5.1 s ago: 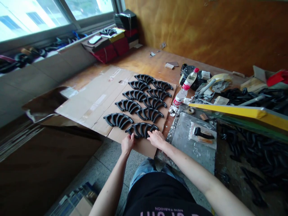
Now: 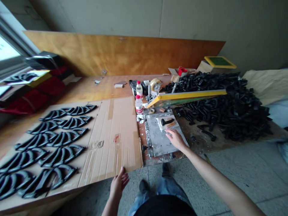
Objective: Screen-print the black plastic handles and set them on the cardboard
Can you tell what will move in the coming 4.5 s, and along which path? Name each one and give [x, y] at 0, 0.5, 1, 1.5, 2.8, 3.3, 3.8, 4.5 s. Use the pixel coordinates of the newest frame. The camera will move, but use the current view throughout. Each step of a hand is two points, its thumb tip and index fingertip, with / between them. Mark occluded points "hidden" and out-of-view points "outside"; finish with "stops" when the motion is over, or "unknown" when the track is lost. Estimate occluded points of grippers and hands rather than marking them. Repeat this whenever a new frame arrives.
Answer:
screen-printing frame with green mesh and yellow edge: [184, 98] [184, 98] [179, 126] [174, 130] [185, 101] [184, 98] [184, 98] [173, 129]
small wooden squeegee: [163, 99] [163, 99] [163, 99] [167, 111] [165, 98] stops
curved black plastic handle: [167, 122] [167, 122] hidden hidden [166, 123] [155, 131] [138, 144] [138, 144]
right hand: [167, 134]/[164, 131] [168, 122]/[166, 118] [178, 108]/[176, 102] [168, 112]/[167, 112] [173, 122]/[172, 117] [189, 121]/[187, 123] [171, 124]/[170, 122] [170, 108]/[168, 100]

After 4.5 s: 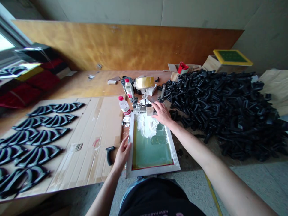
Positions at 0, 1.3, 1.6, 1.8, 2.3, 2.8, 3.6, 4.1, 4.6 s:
screen-printing frame with green mesh and yellow edge: [152, 142] [152, 144] [155, 113] [153, 114] [153, 114] [153, 114] [152, 112] [152, 141] [151, 141]
small wooden squeegee: [150, 111] [148, 111] [148, 102] [148, 102] [148, 102] [148, 102] [148, 102] [148, 102] [152, 129]
curved black plastic handle: hidden hidden [153, 129] [153, 129] [130, 142] [103, 159] stops
curved black plastic handle: hidden hidden hidden hidden [194, 135] [164, 125] [150, 130] hidden hidden
left hand: [132, 143]/[129, 137] [128, 141]/[127, 135] [115, 116]/[123, 113] [128, 123]/[133, 122] unknown
right hand: [154, 114]/[153, 105] [150, 115]/[146, 106] [167, 117]/[165, 114] [156, 132]/[155, 127] [193, 137]/[189, 135] [163, 128]/[165, 126] [151, 133]/[148, 131] [155, 114]/[153, 105] [154, 131]/[154, 133]

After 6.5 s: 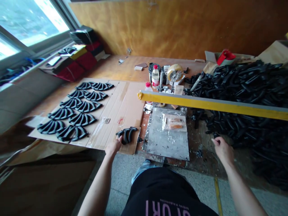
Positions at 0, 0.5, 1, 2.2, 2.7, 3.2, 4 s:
screen-printing frame with green mesh and yellow edge: [212, 105] [192, 103] [173, 133] [172, 134] [192, 103] stops
small wooden squeegee: [179, 91] [179, 91] [179, 91] [174, 111] [182, 91] stops
curved black plastic handle: [216, 136] [173, 122] hidden hidden [174, 122] [136, 139] hidden
curved black plastic handle: hidden hidden hidden hidden hidden [195, 117] [174, 122]
right hand: [213, 139]/[214, 139] [174, 124]/[171, 121] [195, 116]/[194, 114] [172, 116]/[169, 110] [183, 120]/[183, 115] [192, 122]/[187, 120] [174, 125]/[171, 123]

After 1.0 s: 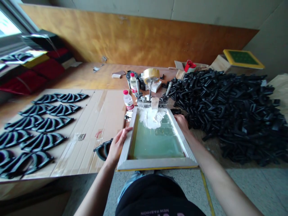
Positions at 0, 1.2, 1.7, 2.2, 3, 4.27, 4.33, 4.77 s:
screen-printing frame with green mesh and yellow edge: [155, 137] [153, 138] [161, 107] [158, 108] [158, 108] [152, 138] [152, 138] [157, 130]
small wooden squeegee: [155, 103] [151, 116] [156, 97] [156, 97] [156, 97] [153, 129] [154, 129] [154, 98]
curved black plastic handle: hidden hidden [155, 126] [117, 151] hidden [95, 157] stops
curved black plastic handle: hidden hidden hidden [171, 119] [153, 126] hidden hidden hidden
left hand: [127, 131]/[132, 129] [133, 138]/[131, 133] [121, 109]/[129, 107] [115, 149]/[120, 152] [115, 111]/[120, 113] [133, 138]/[132, 134] [133, 138]/[132, 133] [125, 122]/[130, 121]
right hand: [172, 117]/[172, 115] [151, 120]/[148, 115] [163, 123]/[162, 118] [170, 123]/[166, 122] [155, 128]/[152, 127] [155, 128]/[152, 130] [154, 129]/[152, 130] [169, 100]/[168, 95]

